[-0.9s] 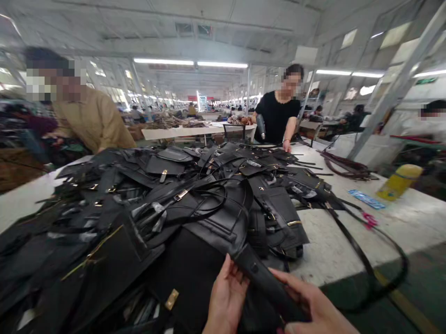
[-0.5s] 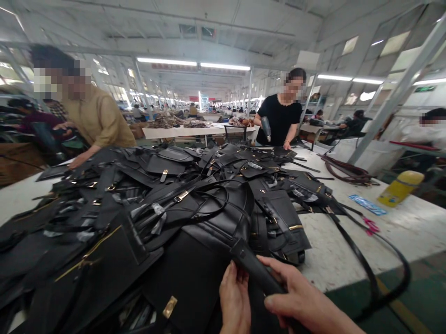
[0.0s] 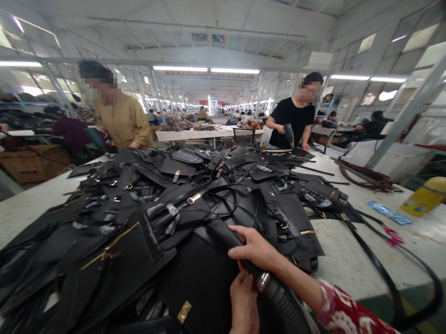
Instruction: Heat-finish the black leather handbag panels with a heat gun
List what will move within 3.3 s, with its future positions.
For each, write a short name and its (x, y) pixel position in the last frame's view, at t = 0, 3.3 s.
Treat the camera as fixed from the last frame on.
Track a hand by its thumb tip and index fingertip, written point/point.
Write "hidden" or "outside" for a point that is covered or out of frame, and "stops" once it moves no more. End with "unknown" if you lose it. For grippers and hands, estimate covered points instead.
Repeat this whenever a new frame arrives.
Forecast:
black heat gun nozzle with hose: (236, 247) (290, 267)
black leather handbag panel with gold clasp: (213, 260) (176, 206)
black leather handbag panel with gold zipper: (129, 249) (196, 252)
left hand: (256, 270)/(256, 275) (205, 247)/(205, 237)
right hand: (234, 258)/(229, 228) (306, 305)/(287, 258)

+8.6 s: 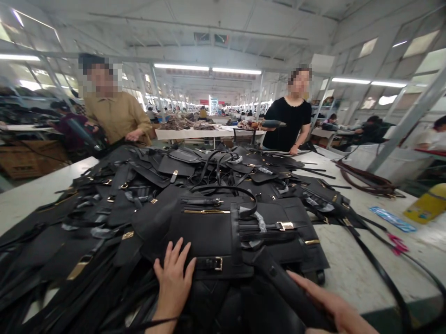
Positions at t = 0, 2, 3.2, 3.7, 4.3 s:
black heat gun nozzle with hose: (287, 288) (199, 231) (207, 331) outside (194, 329)
black leather handbag panel with gold zipper: (216, 237) (212, 256) (216, 261) (214, 262) (212, 259)
left hand: (190, 259)/(192, 244) (175, 292)/(170, 275) (174, 323)/(174, 321) (174, 320)/(170, 325) (172, 316)/(171, 317)
right hand: (310, 328)/(286, 275) (188, 238)/(180, 219) outside/(195, 301) outside/(213, 316) outside/(181, 305)

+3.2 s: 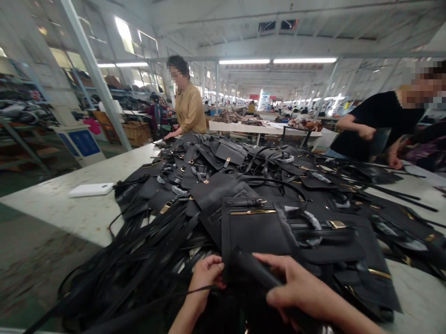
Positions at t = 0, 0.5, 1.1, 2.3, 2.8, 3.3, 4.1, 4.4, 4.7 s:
black heat gun nozzle with hose: (261, 276) (261, 293) (249, 271) (385, 285) hidden hidden (376, 296) (359, 306) (347, 273)
black leather handbag panel with gold zipper: (261, 237) (260, 236) (259, 233) (262, 228) (288, 197) (270, 228) (266, 225) stops
left hand: (226, 264)/(224, 264) (226, 262)/(222, 264) (226, 258)/(223, 259) (270, 266)/(291, 248) (286, 159)/(283, 162) (247, 216)/(244, 211) (262, 258)/(254, 256) stops
right hand: (270, 298)/(250, 254) (285, 326)/(261, 272) (254, 290)/(238, 252) (397, 305)/(392, 277) unknown

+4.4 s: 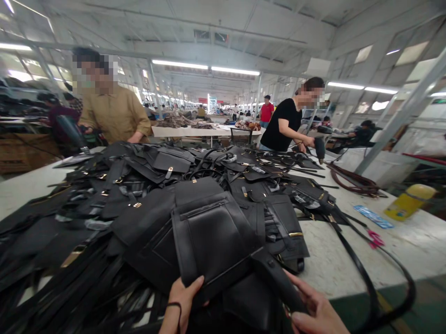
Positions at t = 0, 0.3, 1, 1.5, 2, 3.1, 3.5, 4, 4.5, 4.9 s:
black heat gun nozzle with hose: (280, 283) (270, 258) (229, 325) (224, 295) (203, 245) (186, 251) (224, 250) (204, 261) (216, 236) (252, 217)
black leather handbag panel with gold zipper: (211, 236) (209, 238) (211, 245) (212, 243) (211, 233) (217, 242) (212, 248) (222, 245) (222, 244) (213, 247)
left hand: (206, 276)/(202, 279) (203, 276)/(200, 278) (193, 287)/(195, 290) (204, 292)/(206, 279) (186, 258)/(185, 247) (185, 254)/(181, 241) (177, 244)/(174, 237) (178, 244)/(177, 240) (183, 244)/(181, 238) (191, 247)/(184, 236)
right hand: (295, 317)/(279, 273) (271, 279)/(270, 246) outside/(225, 304) outside/(222, 276) (201, 257)/(200, 228) (185, 266)/(183, 232) (222, 266)/(223, 233) (209, 288)/(206, 247) (214, 250)/(215, 219) (249, 212)/(242, 203)

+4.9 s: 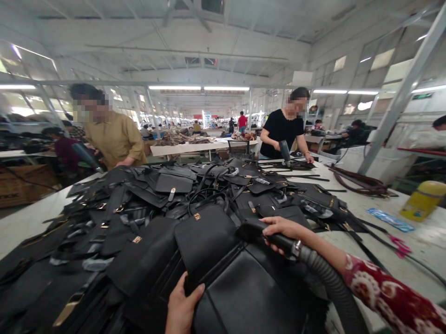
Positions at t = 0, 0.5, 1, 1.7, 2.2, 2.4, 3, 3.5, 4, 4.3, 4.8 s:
black heat gun nozzle with hose: (268, 238) (276, 233) (254, 248) (208, 289) (205, 293) (196, 283) (224, 273) (225, 294) (218, 289) (260, 281) (268, 294)
black leather handbag panel with gold zipper: (230, 278) (209, 283) (208, 290) (216, 294) (215, 295) (215, 296) (215, 300) (222, 296) (220, 298) (223, 298) (214, 226)
left hand: (206, 282)/(196, 267) (179, 276)/(173, 259) (179, 284)/(171, 263) (186, 301)/(184, 279) (181, 301)/(175, 279) (182, 302)/(175, 279) (186, 301)/(179, 281) (185, 303)/(193, 294) (192, 300)/(183, 285) (205, 278)/(202, 267) (211, 198)/(223, 186)
right hand: (265, 233)/(255, 222) (280, 238)/(264, 218) (254, 255)/(241, 230) (218, 313)/(196, 273) (207, 313)/(192, 269) (197, 309)/(190, 262) (221, 289)/(217, 248) outside/(224, 277) (224, 322)/(218, 267) (267, 315)/(258, 258) unknown

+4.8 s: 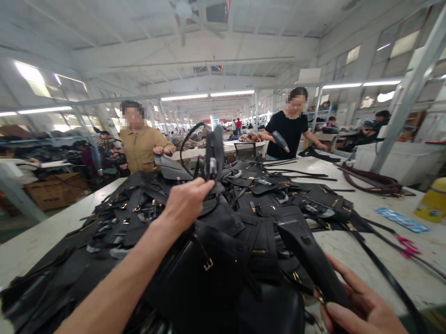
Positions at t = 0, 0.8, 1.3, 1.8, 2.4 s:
black heat gun nozzle with hose: (251, 276) (263, 295) (244, 290) outside (245, 258)
black leather handbag panel with gold zipper: (206, 218) (207, 263) (205, 279) (209, 283) (218, 288)
left hand: (204, 196)/(214, 187) (232, 288)/(239, 292) (170, 319)/(169, 311) outside (189, 301)/(182, 280)

